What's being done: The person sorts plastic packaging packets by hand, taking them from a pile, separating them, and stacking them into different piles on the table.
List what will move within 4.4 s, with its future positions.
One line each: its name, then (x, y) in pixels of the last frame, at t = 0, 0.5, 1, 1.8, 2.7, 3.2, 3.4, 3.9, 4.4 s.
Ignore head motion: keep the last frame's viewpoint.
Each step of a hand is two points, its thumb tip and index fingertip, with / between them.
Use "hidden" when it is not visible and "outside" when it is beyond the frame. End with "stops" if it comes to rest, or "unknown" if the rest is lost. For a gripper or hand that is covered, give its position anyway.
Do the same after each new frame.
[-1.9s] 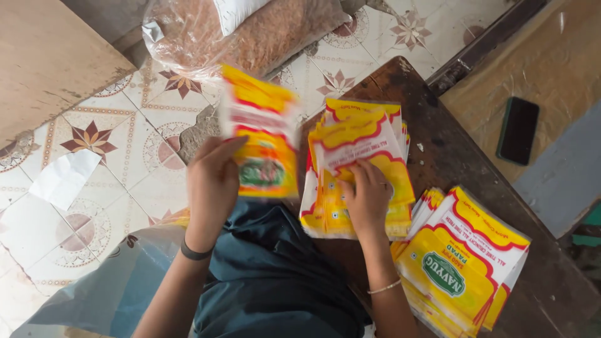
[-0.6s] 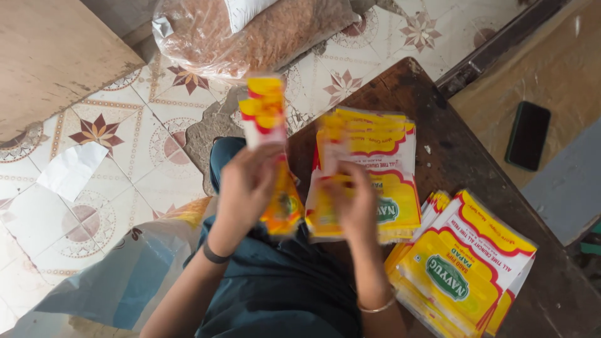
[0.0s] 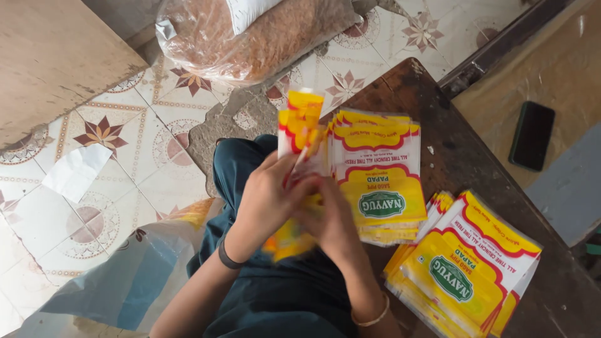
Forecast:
bundle of yellow papad packets: (299, 169) (296, 167) (291, 167) (267, 158) (289, 160) (282, 158) (272, 160) (286, 162) (273, 131)
yellow papad packet: hidden hidden (377, 174) (362, 162) hidden hidden hidden hidden hidden
yellow papad packet: hidden hidden hidden hidden hidden (378, 166) (371, 168) (291, 168) hidden
left hand: (296, 175)/(298, 154) (294, 169)/(293, 152) (292, 165)/(290, 143) (259, 156)/(268, 123) (265, 158)/(266, 125) (275, 158)/(274, 136) (261, 159)/(267, 119) (258, 161)/(260, 118) (260, 160)/(263, 128)
right hand: (305, 204)/(318, 183) (298, 209)/(313, 185) (301, 206)/(312, 185) (349, 175)/(358, 165) (329, 184)/(344, 168) (298, 199)/(306, 180) (346, 174)/(356, 168) (347, 176)/(363, 169) (362, 164)/(368, 163)

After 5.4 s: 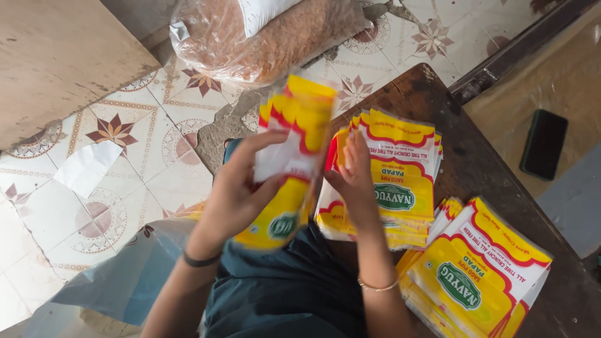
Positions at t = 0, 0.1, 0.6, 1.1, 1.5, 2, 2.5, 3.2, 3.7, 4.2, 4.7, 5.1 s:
bundle of yellow papad packets: (286, 164) (301, 163) (346, 128) (481, 261) (478, 274) stops
bundle of yellow papad packets: hidden hidden hidden hidden hidden (269, 124) (287, 133) (316, 159) (246, 138) (300, 145) (293, 141) (263, 151)
yellow papad packet: hidden hidden hidden hidden hidden (391, 160) (371, 167) hidden hidden hidden hidden hidden
yellow papad packet: hidden hidden hidden hidden hidden hidden hidden (364, 174) (356, 165) hidden hidden hidden
yellow papad packet: hidden hidden hidden hidden hidden hidden hidden (413, 164) (413, 164) (413, 164) (339, 167) hidden
yellow papad packet: hidden hidden hidden hidden hidden hidden hidden hidden hidden hidden (400, 162) (392, 172)
left hand: (283, 178)/(276, 138) (264, 186)/(240, 127) (298, 155)/(288, 138) (445, 255)/(454, 217) (327, 175)/(328, 157) (264, 156)/(268, 125) (318, 171)/(304, 141) (299, 163)/(299, 150) (247, 139)/(253, 117) (290, 160)/(295, 140) (305, 168)/(302, 153) (242, 140)/(239, 118)
right hand: (329, 169)/(356, 133) (335, 182)/(345, 139) (363, 171)/(378, 158) (495, 280)/(510, 281) (361, 182)/(377, 167) (359, 177)/(377, 166) (356, 177)/(361, 173) (319, 190)/(323, 175) (339, 183)/(365, 166) (304, 197)/(314, 166) (333, 184)/(337, 170) (373, 177)/(383, 168)

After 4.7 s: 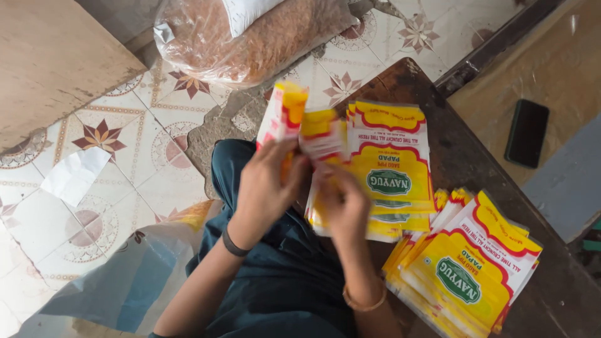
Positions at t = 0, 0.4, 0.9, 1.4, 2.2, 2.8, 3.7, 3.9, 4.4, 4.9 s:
bundle of yellow papad packets: (282, 141) (252, 151) (283, 159) (299, 170) (285, 152) (281, 161) (282, 151) (278, 152) (279, 156) (294, 165)
yellow papad packet: (389, 158) (381, 168) hidden hidden hidden hidden hidden hidden hidden hidden
yellow papad packet: hidden hidden hidden (393, 156) (377, 162) hidden hidden hidden hidden hidden
yellow papad packet: hidden hidden hidden hidden hidden hidden (396, 173) (384, 166) hidden hidden
yellow papad packet: hidden hidden hidden hidden hidden hidden hidden (412, 191) (392, 184) (368, 178)
left hand: (294, 167)/(291, 152) (230, 141)/(227, 119) (273, 160)/(271, 126) (299, 168)/(297, 153) (293, 167)/(288, 146) (292, 171)/(289, 146) (262, 153)/(257, 116) (274, 159)/(284, 144) (263, 160)/(276, 135) (306, 175)/(302, 156)
right hand: (324, 181)/(328, 168) (364, 173)/(374, 165) (302, 200)/(314, 164) (320, 189)/(323, 179) (372, 172)/(375, 170) (357, 176)/(361, 172) (361, 177)/(378, 165) (358, 176)/(366, 170) (366, 180)/(377, 176) (349, 177)/(358, 165)

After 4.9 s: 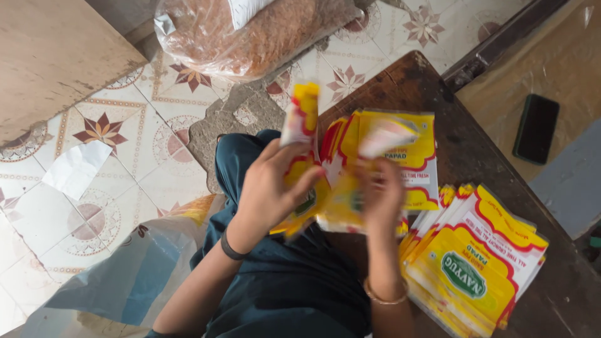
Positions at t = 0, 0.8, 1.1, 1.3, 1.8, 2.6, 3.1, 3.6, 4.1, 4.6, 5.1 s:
bundle of yellow papad packets: (300, 160) (298, 144) (264, 142) (300, 151) (296, 146) (277, 149) (281, 153) (281, 156) (284, 156) (287, 159) (293, 166)
yellow papad packet: hidden (376, 170) (365, 167) (307, 156) hidden hidden hidden hidden hidden hidden hidden
yellow papad packet: hidden hidden hidden hidden (378, 171) (364, 174) (286, 155) hidden hidden hidden hidden
yellow papad packet: hidden hidden hidden hidden hidden hidden (368, 177) (336, 175) (290, 163) hidden hidden
left hand: (313, 170)/(309, 151) (264, 154)/(263, 117) (265, 155)/(266, 137) (283, 161)/(283, 140) (287, 156)/(284, 136) (257, 159)/(265, 122) (260, 157)/(260, 112) (267, 157)/(272, 137) (270, 158)/(261, 131) (291, 167)/(281, 143) (291, 164)/(280, 155)
right hand: (354, 173)/(364, 160) (330, 186)/(355, 160) (353, 177)/(363, 170) (296, 207)/(305, 180) (298, 195)/(303, 174) (345, 185)/(363, 175) (339, 191)/(359, 173) (319, 190)/(345, 162) (306, 188)/(329, 154) (285, 199)/(300, 162) (314, 183)/(320, 163)

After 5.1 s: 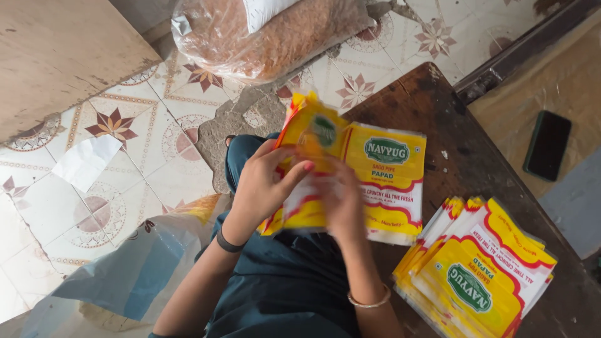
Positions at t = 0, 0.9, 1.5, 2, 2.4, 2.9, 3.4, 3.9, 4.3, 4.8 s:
bundle of yellow papad packets: (300, 166) (293, 162) (282, 163) (272, 169) (269, 188) (271, 186) (285, 176) (279, 182) stops
yellow papad packet: (381, 180) (366, 173) hidden hidden hidden hidden hidden hidden hidden hidden
yellow papad packet: hidden hidden (382, 179) (386, 174) (396, 164) (272, 188) hidden hidden hidden hidden
yellow papad packet: hidden hidden hidden hidden hidden (382, 171) (297, 179) (280, 185) (279, 184) hidden
yellow papad packet: hidden hidden hidden hidden hidden hidden (388, 177) (382, 176) (383, 173) (277, 192)
left hand: (299, 164)/(289, 155) (270, 161)/(281, 132) (260, 147)/(267, 147) (253, 169)/(237, 121) (251, 187)/(259, 158) (248, 177)/(245, 158) (255, 167)/(261, 159) (251, 179)/(259, 161) (251, 179)/(258, 164) (254, 175)/(250, 160)
right hand: (322, 184)/(328, 164) (359, 184)/(364, 173) (292, 189)/(308, 160) (358, 178)/(373, 162) (390, 169)/(393, 164) (267, 201)/(281, 165) (290, 175)/(302, 155) (367, 171)/(380, 161) (354, 183)/(377, 160) (297, 193)/(306, 168)

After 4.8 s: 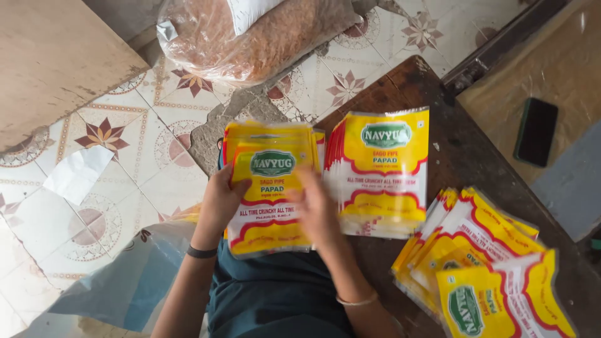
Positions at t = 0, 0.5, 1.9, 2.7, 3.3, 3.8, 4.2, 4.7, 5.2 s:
bundle of yellow papad packets: (272, 188) (277, 182) (280, 183) (279, 182) (281, 184) stops
yellow papad packet: hidden hidden hidden (327, 168) (282, 183) hidden hidden hidden hidden
yellow papad packet: hidden hidden hidden (393, 172) (400, 171) (287, 182) (288, 184) hidden hidden
yellow papad packet: hidden hidden hidden hidden hidden (389, 170) (384, 174) (395, 183) (284, 186)
left hand: (249, 177)/(245, 163) (255, 177)/(249, 158) (255, 178)/(255, 154) (258, 171)/(256, 152) (249, 182)/(257, 158) (260, 172)/(254, 158) (261, 177)/(257, 148) (263, 177)/(249, 140) (256, 177)/(233, 136)
right hand: (293, 195)/(301, 170) (288, 187)/(299, 167) (359, 167)/(366, 160) (314, 179)/(316, 170) (371, 171)/(388, 157) (282, 181)/(285, 167) (361, 172)/(369, 167) (359, 174)/(378, 158) (334, 178)/(349, 152)

